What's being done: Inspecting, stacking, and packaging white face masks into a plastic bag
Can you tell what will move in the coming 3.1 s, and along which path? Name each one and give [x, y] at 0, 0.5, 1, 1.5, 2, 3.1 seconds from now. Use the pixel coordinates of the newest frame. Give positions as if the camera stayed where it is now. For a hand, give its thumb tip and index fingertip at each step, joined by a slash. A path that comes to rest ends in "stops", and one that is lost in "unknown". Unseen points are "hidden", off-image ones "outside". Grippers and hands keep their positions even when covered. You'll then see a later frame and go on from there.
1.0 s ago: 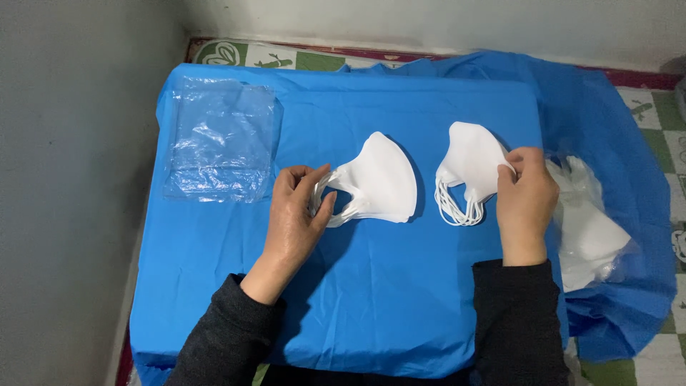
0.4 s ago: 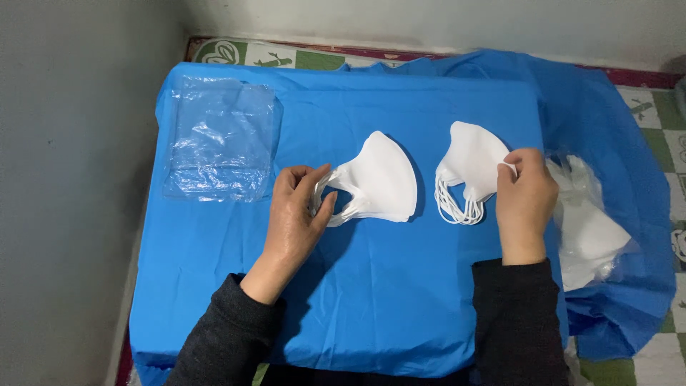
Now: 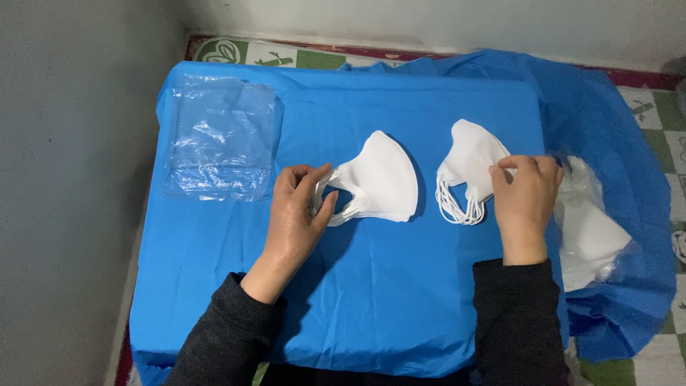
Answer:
white face mask: [475, 155] [470, 160] [390, 176] [383, 174] [380, 178] [379, 179]
left hand: [334, 194]/[327, 165] [339, 194]/[333, 166] [357, 212]/[355, 173] [323, 186]/[325, 158] [319, 191]/[327, 169] [337, 193]/[329, 161]
right hand: [495, 168]/[502, 165] [502, 166]/[504, 161] [420, 185]/[428, 181] [413, 183]/[408, 171] [417, 186]/[410, 173] [505, 166]/[511, 164]

